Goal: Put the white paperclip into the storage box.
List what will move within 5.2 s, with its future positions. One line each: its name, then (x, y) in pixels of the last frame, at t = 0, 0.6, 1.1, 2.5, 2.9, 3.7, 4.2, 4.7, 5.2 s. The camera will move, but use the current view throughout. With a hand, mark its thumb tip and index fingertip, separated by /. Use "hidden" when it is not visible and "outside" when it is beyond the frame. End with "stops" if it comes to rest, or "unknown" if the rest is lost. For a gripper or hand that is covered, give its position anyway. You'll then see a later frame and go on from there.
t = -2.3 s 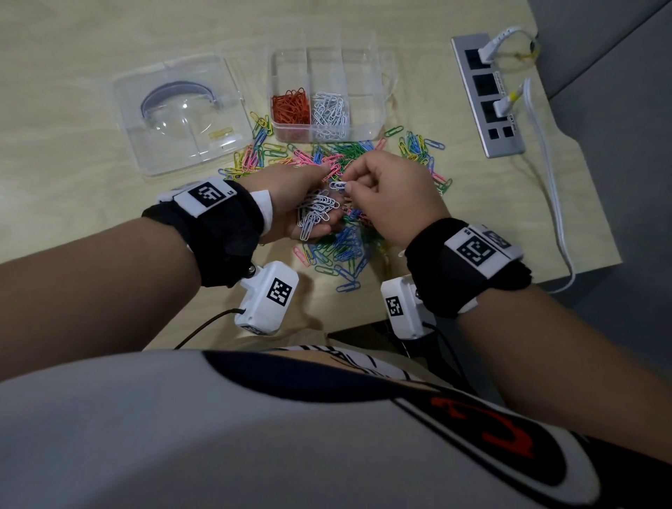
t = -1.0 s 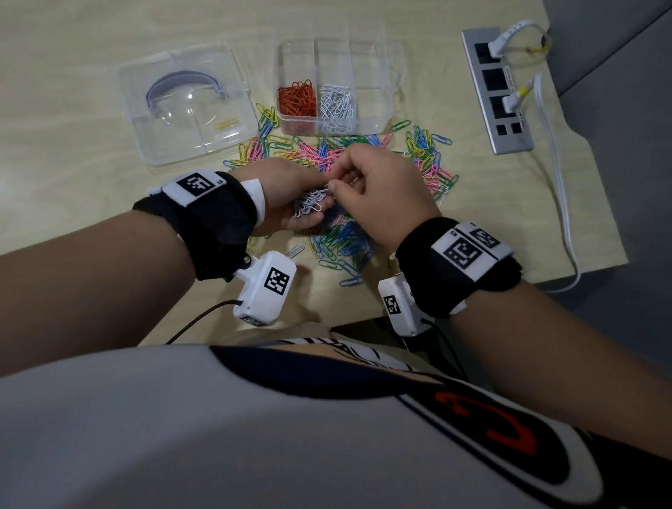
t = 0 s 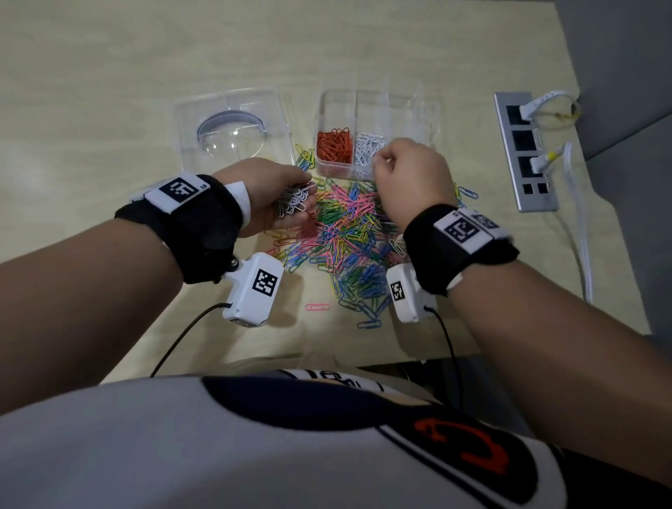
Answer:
bunch of white paperclips: (294, 200) (329, 164) (364, 168) stops
bunch of white paperclips: hidden hidden hidden hidden hidden hidden (388, 256) (371, 256) (349, 249)
left hand: (309, 176)/(313, 185) (338, 133)/(345, 144) (368, 101)/(368, 139) (381, 227)/(388, 240) (378, 218)/(386, 241) (369, 233)/(377, 245) (393, 245)/(399, 255) (381, 247)/(392, 256) (368, 233)/(372, 249)
right hand: (384, 151)/(377, 157) (373, 203)/(368, 180) (371, 211)/(369, 186) (401, 246)/(401, 242) (401, 236)/(401, 239) (400, 246)/(401, 246) (418, 247)/(413, 248) (414, 254)/(412, 259) (384, 246)/(393, 221)

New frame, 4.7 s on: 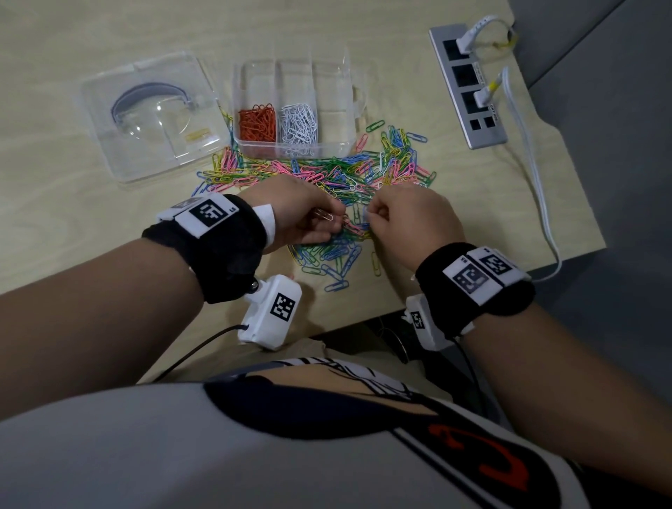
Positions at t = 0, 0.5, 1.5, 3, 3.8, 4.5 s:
bunch of white paperclips: (324, 215) (299, 212) (286, 201) (308, 188) (317, 184) (361, 193)
left hand: (334, 204)/(345, 211) (317, 192)/(322, 207) (302, 184)/(309, 195) (329, 164)/(335, 174) (332, 152)/(342, 177) (375, 167)/(382, 174)
right hand: (369, 207)/(368, 213) (339, 205)/(344, 178) (359, 168)/(354, 179) (316, 179)/(318, 179) (368, 164)/(366, 167) (382, 174)/(375, 172)

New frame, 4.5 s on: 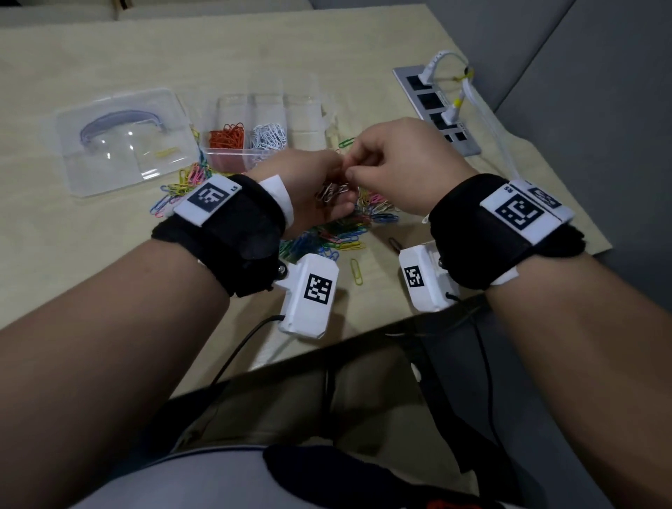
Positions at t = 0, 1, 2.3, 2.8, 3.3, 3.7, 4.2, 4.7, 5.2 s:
bunch of white paperclips: (332, 193) (338, 199) (341, 203) (342, 209) (336, 205) (344, 201) (327, 195) (319, 189) (316, 187)
left hand: (344, 164)/(353, 170) (353, 167)/(365, 186) (355, 170)/(368, 189) (368, 190)/(373, 194) (351, 172)/(364, 192) (350, 168)/(360, 186) (336, 170)/(347, 180) (331, 151)/(344, 174) (321, 152)/(339, 169)
right hand: (352, 167)/(344, 168) (421, 171)/(418, 178) (421, 165)/(408, 161) (424, 182)/(413, 185) (402, 203)/(422, 206) (359, 176)/(370, 187) (405, 196)/(403, 191) (384, 158)/(378, 163) (362, 187)/(377, 196)

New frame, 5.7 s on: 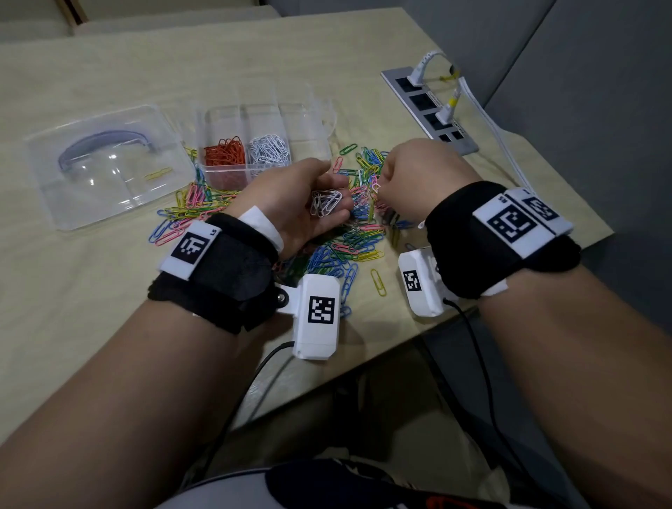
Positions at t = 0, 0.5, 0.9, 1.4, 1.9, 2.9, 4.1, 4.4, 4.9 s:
bunch of white paperclips: (326, 203) (333, 206) (332, 211) (323, 204) (316, 199) (330, 202) (305, 202) stops
left hand: (329, 162)/(350, 180) (340, 169)/(355, 185) (358, 185)/(356, 187) (349, 179)/(349, 180) (336, 172)/(331, 174) (332, 159)/(350, 177) (313, 161)/(333, 178) stops
right hand: (389, 185)/(387, 192) (373, 172)/(368, 177) (360, 186)/(351, 174) (369, 175)/(362, 168) (360, 206)/(371, 207) (345, 171)/(343, 166) (352, 214)/(364, 216) (343, 220)/(364, 218) (334, 164)/(331, 167)

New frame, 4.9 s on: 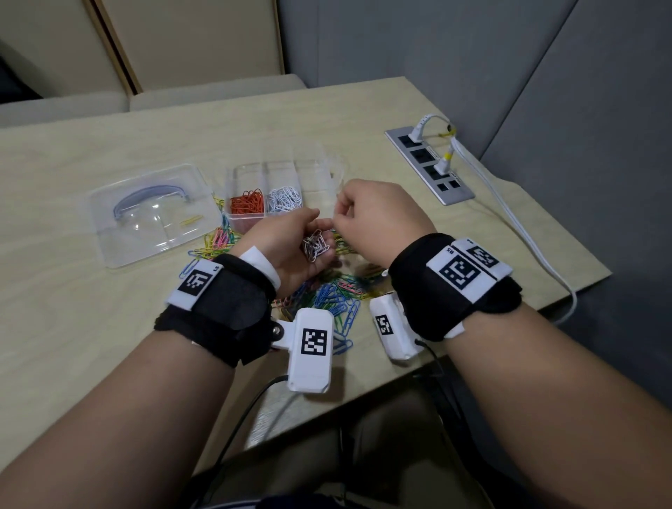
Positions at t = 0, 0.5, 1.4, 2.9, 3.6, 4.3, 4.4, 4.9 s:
bunch of white paperclips: (316, 246) (316, 239) (307, 247) (302, 248) (317, 250) (310, 247) stops
left hand: (318, 211)/(335, 222) (317, 202)/(336, 217) (310, 210)/(326, 225) (302, 211)/(322, 225) (312, 212)/(335, 228) (309, 210)/(331, 226) stops
right hand: (339, 213)/(336, 215) (363, 249)/(370, 247) (377, 238)/(376, 241) (358, 248)/(360, 243) (344, 201)/(342, 208) (369, 234)/(370, 237) (365, 238)/(370, 239) (370, 219)/(373, 224)

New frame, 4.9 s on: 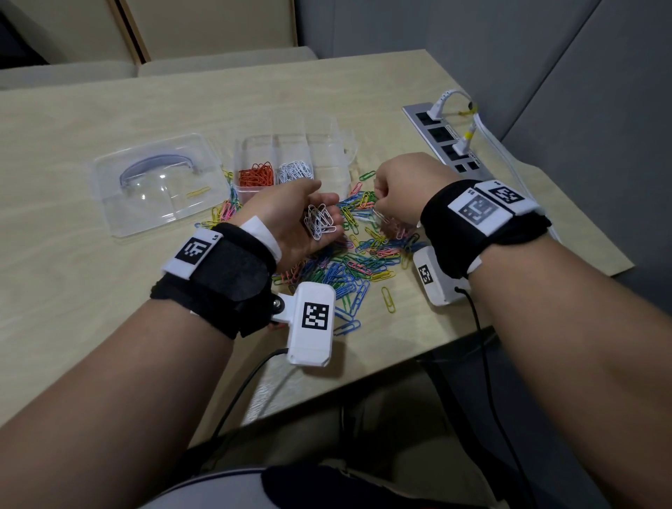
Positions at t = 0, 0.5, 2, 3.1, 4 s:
left hand: (319, 182)/(341, 198) (320, 183)/(341, 201) (321, 194)/(343, 204) (328, 191)/(351, 205) (330, 192)/(353, 207)
right hand: (383, 198)/(386, 203) (367, 221)/(380, 221) (374, 194)/(380, 194) (401, 181)/(395, 187) (390, 190)/(391, 196)

